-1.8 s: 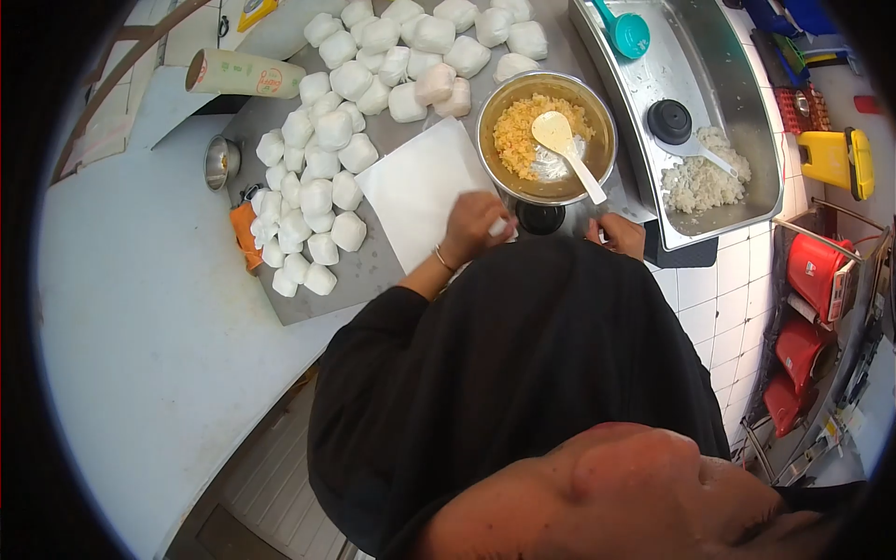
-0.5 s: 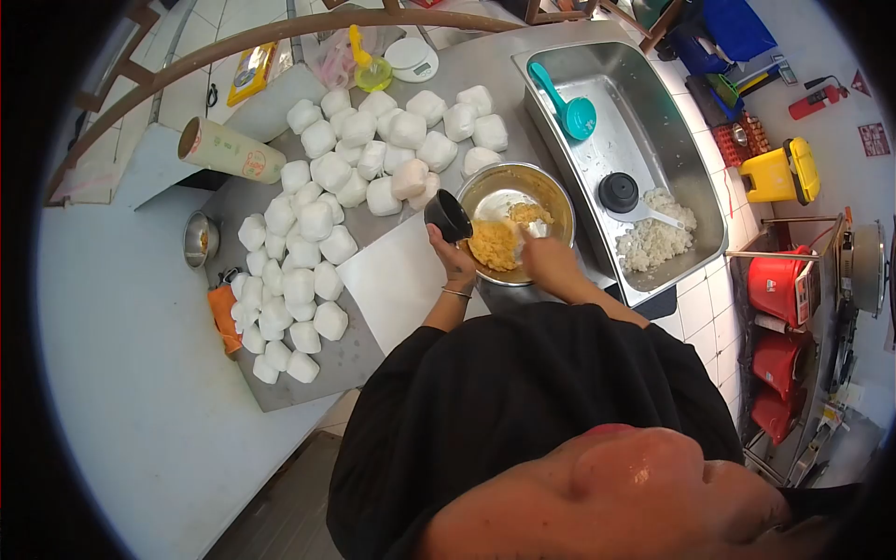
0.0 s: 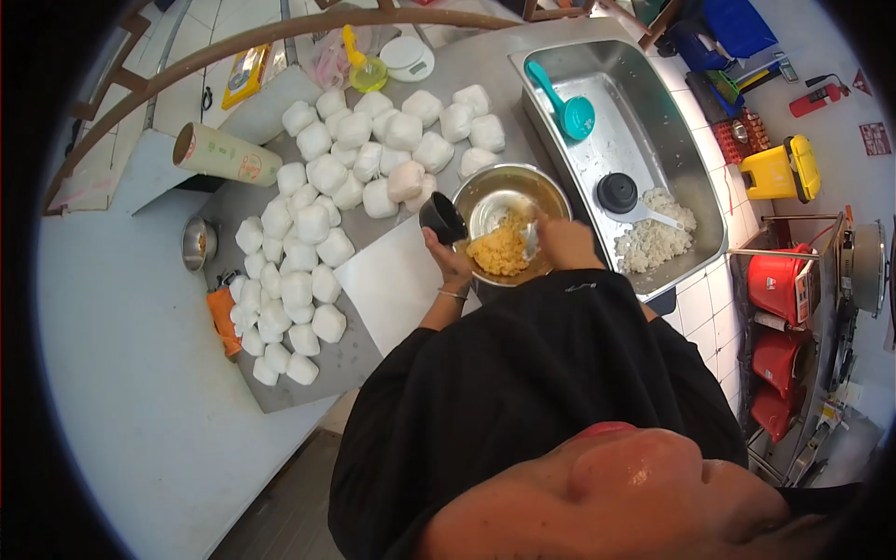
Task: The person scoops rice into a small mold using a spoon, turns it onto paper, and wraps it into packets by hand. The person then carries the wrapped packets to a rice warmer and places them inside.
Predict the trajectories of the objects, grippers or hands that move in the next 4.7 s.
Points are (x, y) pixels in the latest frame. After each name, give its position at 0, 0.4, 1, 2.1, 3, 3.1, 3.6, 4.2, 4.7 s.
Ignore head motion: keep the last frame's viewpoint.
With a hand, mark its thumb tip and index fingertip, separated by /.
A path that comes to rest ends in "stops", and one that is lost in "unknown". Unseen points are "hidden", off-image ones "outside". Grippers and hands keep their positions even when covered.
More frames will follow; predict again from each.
small black rice mold: (442, 218) (440, 219) (437, 221) (437, 228) (476, 231) (497, 234) (516, 239) (458, 275) (448, 270)
cream rice paddle: (532, 238) (528, 193) (536, 251) hidden (539, 232) (549, 223) (553, 212) (535, 201) (559, 224)
orange rice portion: (500, 249) (500, 252) (503, 254) (489, 257) (513, 233) (523, 222) (515, 239) (458, 274) (450, 271)
left hand: (440, 248)/(439, 216) (442, 236)/(433, 220) (417, 236)/(434, 210) (414, 245)/(434, 216) (451, 224)/(478, 223) (473, 223)/(509, 228) (489, 210)/(526, 220) (427, 259)/(471, 260) (418, 265)/(460, 255)
right hand: (544, 236)/(539, 210) (548, 226)/(546, 198) (554, 261)/(556, 251) (516, 249)/(516, 242) (562, 237)/(563, 234) (571, 232)/(574, 229) (586, 243)/(589, 237) (551, 238)/(552, 225) (579, 238)/(580, 235)

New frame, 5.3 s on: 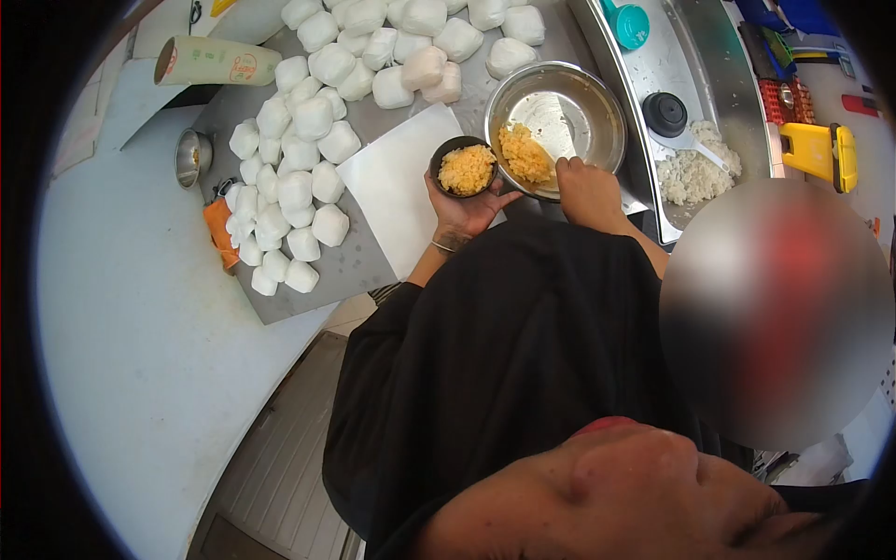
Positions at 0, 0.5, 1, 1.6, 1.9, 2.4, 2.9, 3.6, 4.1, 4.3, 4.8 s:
small black rice mold: (463, 168) (455, 152) (542, 120) (541, 135) (544, 143) (532, 138) (480, 158) (471, 159) (465, 156) (464, 154) (468, 148)
cream rice paddle: (547, 174) (544, 154) (568, 116) (555, 139) (552, 147) (562, 113) (572, 112) (580, 125) (541, 162) (537, 162) (534, 150)
orange rice portion: (466, 168) (455, 152) (543, 112) (533, 132) (542, 141) (532, 139) (480, 158) (471, 159) (465, 156) (464, 154) (468, 147)
left hand: (431, 165)/(481, 148) (408, 152)/(448, 129) (508, 93)/(555, 106) (515, 98)/(551, 109) (531, 109)/(555, 122) (505, 97)/(548, 116) (442, 132)/(490, 137) (433, 142)/(484, 141) (424, 147)/(482, 138) (422, 146)/(481, 135) (422, 141)/(481, 130)
right hand: (564, 184)/(566, 171) (571, 171)/(571, 163) (584, 185)/(585, 147) (581, 164)/(589, 184) (574, 157)/(596, 160) (593, 129)/(612, 148) (573, 129)/(572, 112) (607, 150)/(602, 140) (568, 174)/(570, 170) (570, 193)/(570, 181) (559, 179)/(555, 170)

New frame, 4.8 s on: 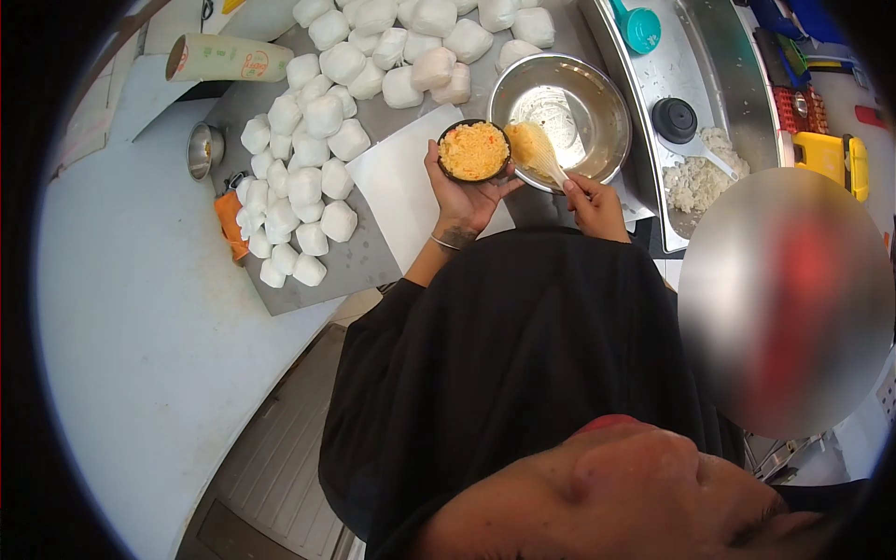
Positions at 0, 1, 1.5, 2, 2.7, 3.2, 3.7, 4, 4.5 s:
small black rice mold: (473, 151) (544, 142) (539, 144) (479, 158) (488, 168) (484, 165) (482, 164) (482, 163) (468, 149)
cream rice paddle: (540, 154) (563, 147) (555, 150) (593, 112) (551, 136) (577, 161) (535, 174) (542, 165) (555, 128)
orange rice portion: (473, 150) (538, 142) (535, 140) (479, 158) (488, 168) (484, 165) (482, 164) (482, 163) (468, 148)
left hand: (428, 143)/(487, 133) (517, 102)/(558, 113) (512, 102)/(557, 121) (446, 131)/(500, 145) (453, 145)/(503, 152) (445, 149)/(500, 151) (439, 150)/(499, 148) (440, 148)/(498, 147) (426, 133)/(480, 131)
right hand: (564, 183)/(561, 175) (593, 165)/(612, 187) (589, 157)/(616, 172) (618, 140)/(623, 133) (594, 160)/(582, 141) (601, 159)/(603, 159) (557, 181)/(563, 179) (580, 166)/(583, 165) (605, 146)/(602, 138)

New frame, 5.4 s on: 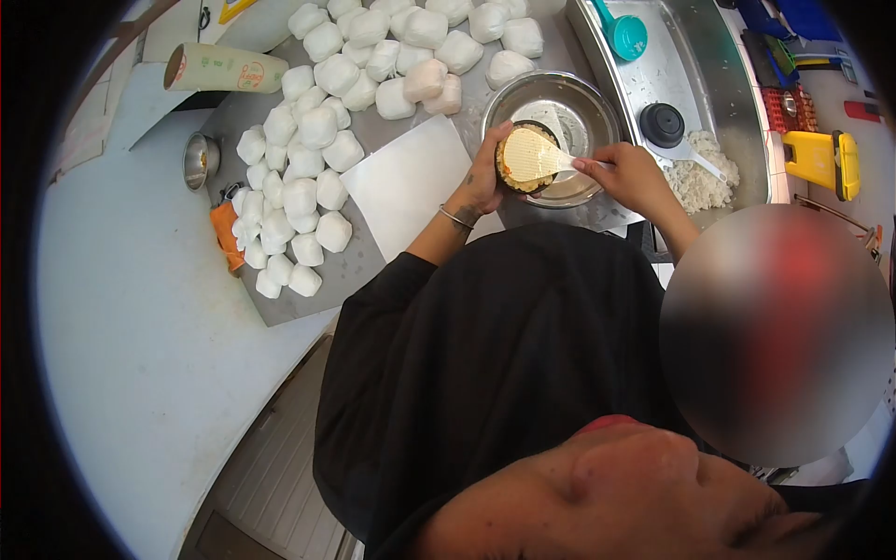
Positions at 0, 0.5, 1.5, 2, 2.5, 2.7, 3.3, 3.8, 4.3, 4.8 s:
small black rice mold: (526, 157) (528, 165) (433, 186) (424, 199) (435, 184) (539, 140) (536, 162) stops
cream rice paddle: (538, 157) (553, 138) (520, 129) stops
orange rice portion: (524, 162) (527, 166) hidden hidden (423, 199) stops
white wrapping paper sheet: (407, 183) (407, 183) (407, 183) (407, 183) (407, 183) (407, 183) (420, 201) (416, 201) (428, 198) (428, 209)
left hand: (503, 121)/(541, 135) (495, 128)/(543, 148) (357, 232)/(366, 225) (409, 288)/(401, 271) (406, 277)/(404, 274) (403, 274)/(401, 272) (395, 271)/(396, 265) (392, 270)/(391, 263) (396, 271)/(403, 252) (372, 245)/(375, 247)
right hand: (578, 160)/(598, 171) (602, 132)/(615, 161) (398, 207)/(412, 175) (401, 233)/(387, 205) (398, 227)/(402, 191) (482, 166)/(522, 138) (439, 256)/(435, 246) (442, 255)/(431, 241) (486, 245)/(453, 226) (462, 230)/(463, 228)

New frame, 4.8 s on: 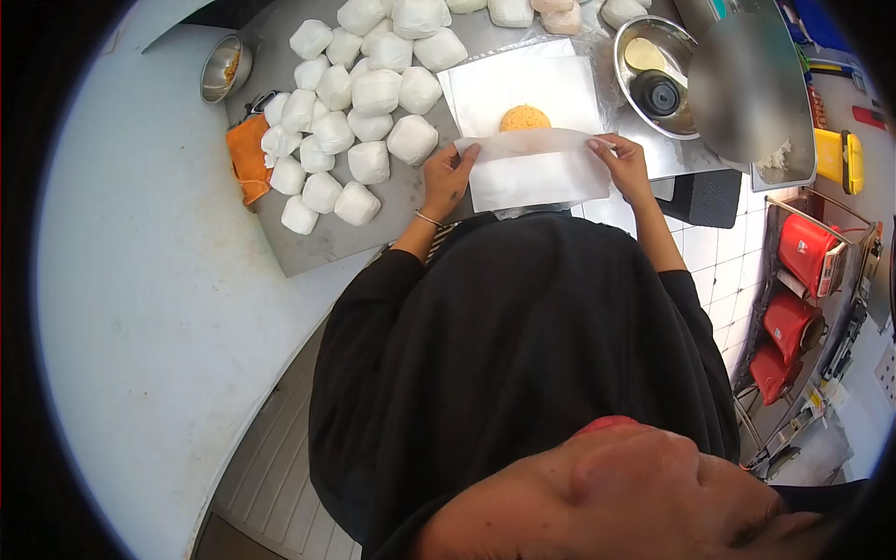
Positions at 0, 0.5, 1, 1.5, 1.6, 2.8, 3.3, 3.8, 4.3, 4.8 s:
white wrapping paper sheet: (529, 126) (525, 112) (522, 106) (520, 105) (523, 105) (519, 122) (523, 129) (526, 128) stops
left hand: (477, 149)/(475, 155) (468, 121)/(462, 140) (511, 151)/(519, 133) (511, 146)/(526, 122) (512, 145)/(527, 123) (516, 157)/(516, 144) (515, 156)/(507, 146) (512, 166)/(522, 130) (493, 156)/(499, 132) (486, 141)/(495, 132)
right hand: (591, 142)/(586, 143) (585, 124)/(589, 126) (543, 135)/(531, 110) (557, 84)/(560, 70) (544, 79)/(552, 70) (544, 141)/(523, 121) (541, 152)/(524, 131) (546, 157)/(531, 128) (562, 163)/(557, 131) (573, 151)/(565, 137)

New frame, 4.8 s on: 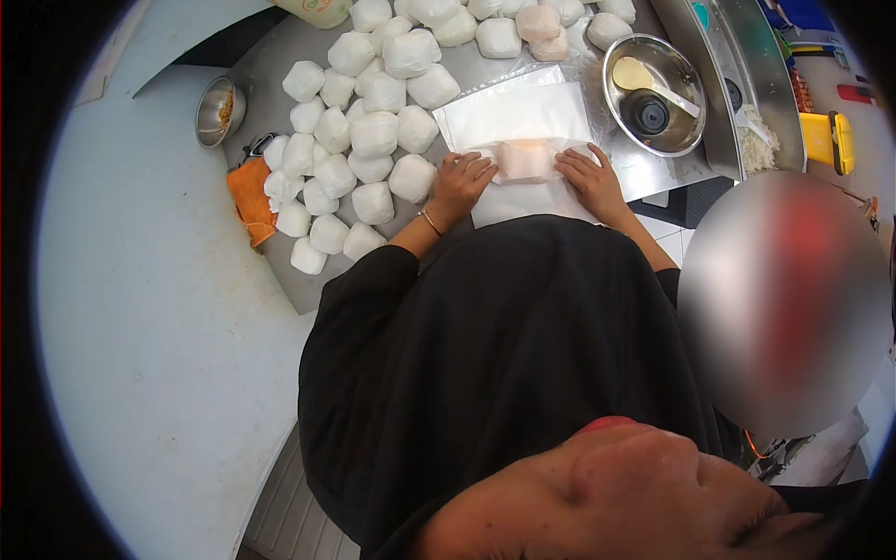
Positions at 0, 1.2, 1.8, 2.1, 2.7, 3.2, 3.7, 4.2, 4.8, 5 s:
orange rice portion: (526, 160) (523, 157) (522, 160) (521, 161) (521, 164) (558, 167) (518, 180) (487, 167) (425, 125) (421, 121)
white wrapping paper sheet: (526, 160) (524, 159) (523, 162) (522, 161) (522, 161) (556, 162) (517, 170) (495, 164) (449, 135) (448, 133)
left hand: (485, 177)/(493, 168) (479, 170)/(489, 170) (483, 173)/(491, 171) (493, 175)/(491, 175) (496, 163)/(488, 161) (531, 166)/(526, 156) (500, 139)/(531, 147) (487, 136)/(510, 138) (433, 107)/(453, 120) (430, 107)/(451, 120)
right hand: (570, 179)/(561, 167) (566, 174)/(560, 161) (560, 181)/(553, 171) (560, 186)/(552, 171) (550, 165)/(557, 165) (559, 139)/(564, 147) (535, 164)/(552, 155) (508, 162)/(515, 118) (516, 21)/(552, 25) (534, 22)/(560, 30)

